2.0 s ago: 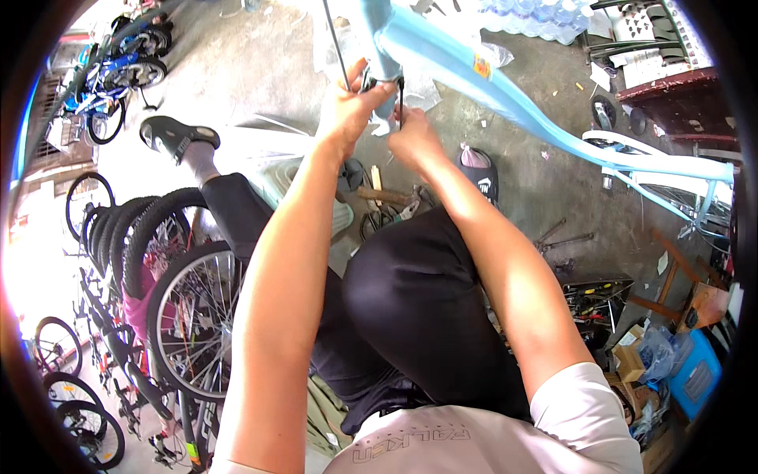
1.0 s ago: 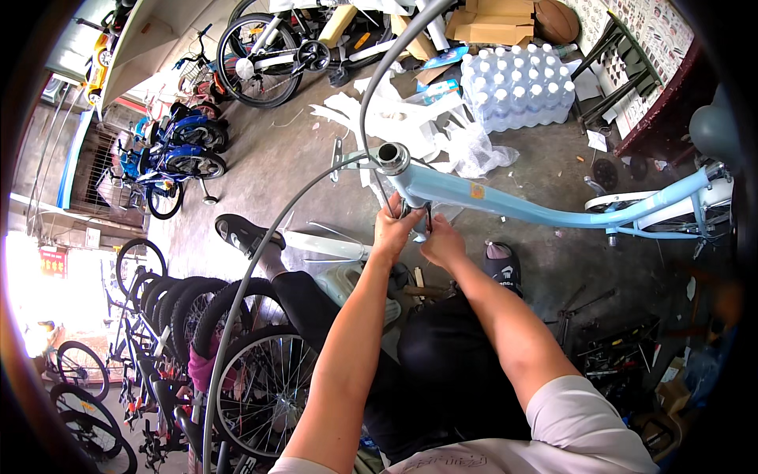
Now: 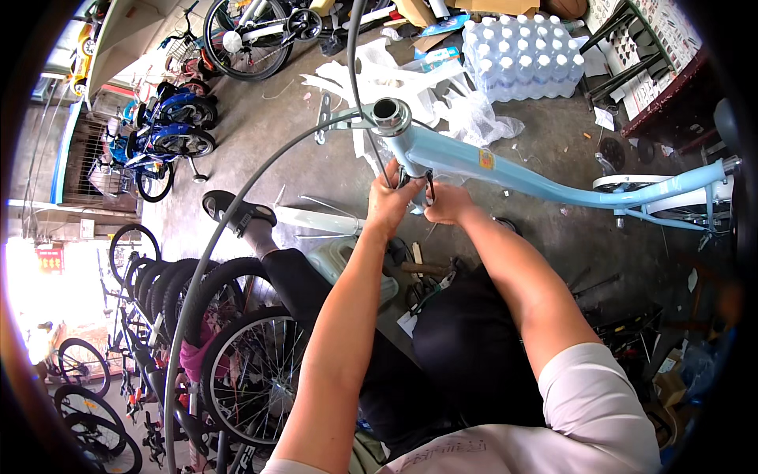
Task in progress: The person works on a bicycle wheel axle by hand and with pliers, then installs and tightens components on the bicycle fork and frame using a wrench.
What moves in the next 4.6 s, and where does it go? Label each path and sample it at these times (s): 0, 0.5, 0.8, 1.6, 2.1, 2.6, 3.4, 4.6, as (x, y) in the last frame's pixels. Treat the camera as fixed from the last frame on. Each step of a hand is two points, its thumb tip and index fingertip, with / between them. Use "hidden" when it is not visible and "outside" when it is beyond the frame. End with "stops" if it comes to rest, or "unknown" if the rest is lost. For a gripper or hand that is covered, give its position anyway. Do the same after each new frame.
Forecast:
small dark metal wrench: (430, 190) (429, 187) (426, 184) (436, 177) (446, 194) (436, 203) (439, 232) hidden
left hand: (421, 181)/(417, 165) (421, 182)/(417, 164) (421, 180)/(415, 163) (416, 186)/(415, 163) (415, 199)/(424, 170) (409, 198)/(428, 173) (380, 190)/(367, 178) (421, 208)/(409, 214)
right hand: (428, 208)/(425, 197) (429, 221)/(429, 207) (432, 213)/(434, 198) (432, 180)/(438, 158) (435, 203)/(450, 207) (440, 206)/(454, 223) (447, 231)/(444, 231) (419, 158)/(410, 161)

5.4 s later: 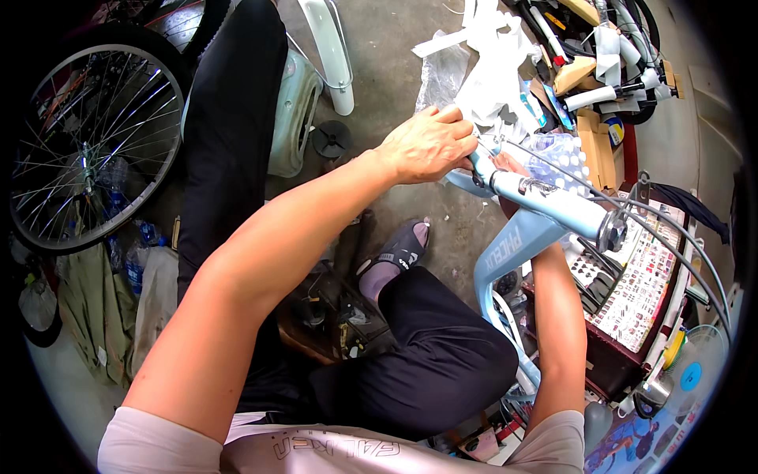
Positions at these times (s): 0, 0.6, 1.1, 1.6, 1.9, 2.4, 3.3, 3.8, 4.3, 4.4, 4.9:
small dark metal wrench: hidden hidden hidden (478, 190) (494, 212) (515, 164) (488, 209) (454, 172) hidden hidden hidden
light blue bicycle fork: (476, 169) (489, 169) (492, 173) (481, 167) (482, 165) (462, 147) (471, 158) stops
silver brake caliper with grey cable: (486, 141) (491, 140) (505, 148) (503, 157) (502, 152) (503, 144) (493, 144) stops
left hand: (467, 169)/(463, 150) (479, 171)/(466, 152) (484, 176)/(474, 149) (474, 195)/(468, 204) (516, 243)/(484, 218) (524, 174)/(513, 160) (497, 235)/(468, 214) (427, 148)/(425, 148) (409, 207)/(407, 206) (386, 191)/(382, 188) (359, 127)/(361, 121)
right hand: (507, 160)/(491, 157) (507, 150)/(491, 158) (504, 158)/(482, 175) (510, 166)/(488, 179) (506, 158)/(485, 176) (500, 152)/(477, 173) (494, 151)/(479, 171) (492, 151)/(474, 172) (494, 151)/(478, 172) (495, 151)/(479, 173) (497, 156)/(481, 178)

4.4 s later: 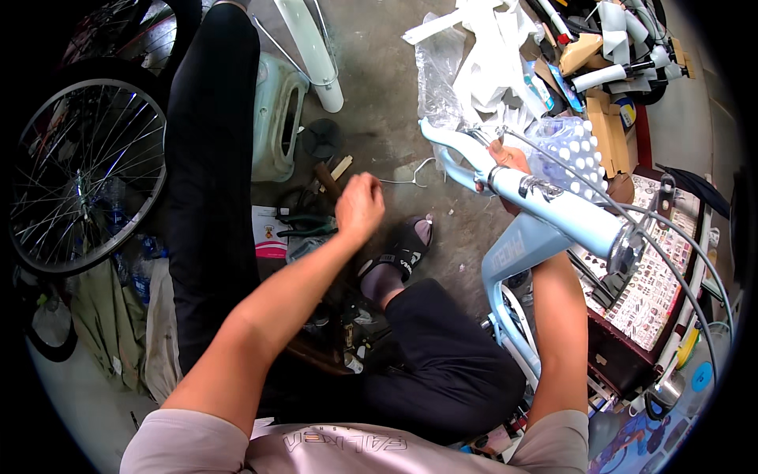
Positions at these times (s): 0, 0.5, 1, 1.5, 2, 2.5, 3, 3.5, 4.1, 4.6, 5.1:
small dark metal wrench: hidden hidden hidden (460, 167) (447, 163) (491, 222) (455, 192) (426, 160) (420, 167) stops
left hand: (378, 189)/(374, 186) (348, 123)/(349, 116) (387, 135)/(392, 127) (418, 158)/(430, 151) (428, 146)/(429, 142) (509, 247)/(497, 221) (439, 180)/(445, 200) (418, 157)/(426, 156) (466, 192)/(455, 187) (473, 187)/(463, 179) (474, 190)/(464, 177)

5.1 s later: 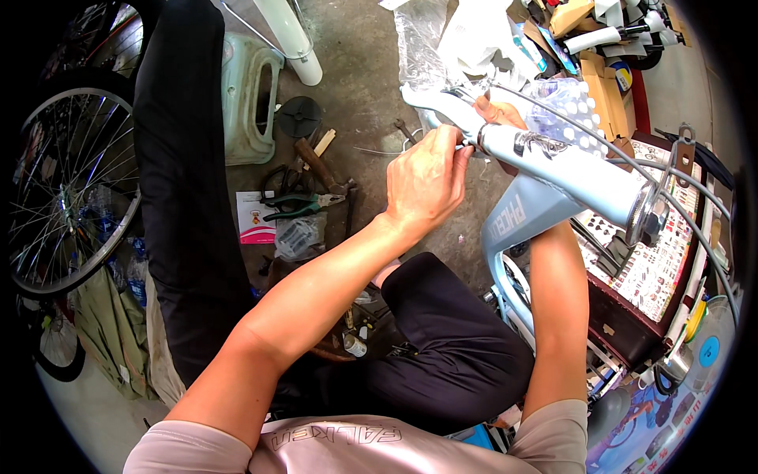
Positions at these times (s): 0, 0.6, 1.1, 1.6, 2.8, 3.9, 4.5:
left hand: (468, 154)/(455, 140) (466, 148)/(455, 146) (470, 148)/(452, 140) (460, 145)/(453, 146) (341, 116)/(343, 112) (429, 136)/(444, 81) (429, 138)/(450, 80)
right hand: (480, 98)/(466, 127) (480, 96)/(468, 128) (477, 99)/(462, 129) (479, 98)/(463, 127) (483, 98)/(465, 127) (495, 120)/(484, 98) (482, 124)/(474, 114)

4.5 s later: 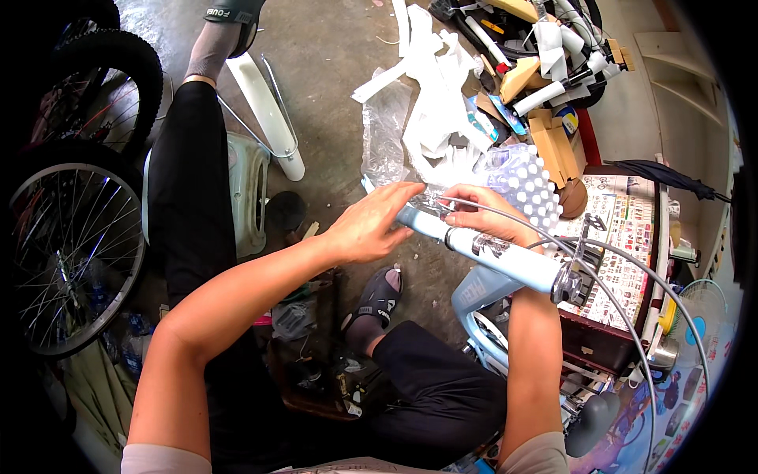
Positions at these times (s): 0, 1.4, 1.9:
light blue bicycle fork: (420, 220) (438, 213) (438, 222)
silver brake caliper with grey cable: (434, 201) (452, 198) (441, 201)
left hand: (407, 235)/(422, 186) (436, 222)/(443, 187) (424, 216)/(447, 183)
right hand: (449, 219)/(442, 208) (454, 221)/(465, 194) (498, 264)/(536, 229)

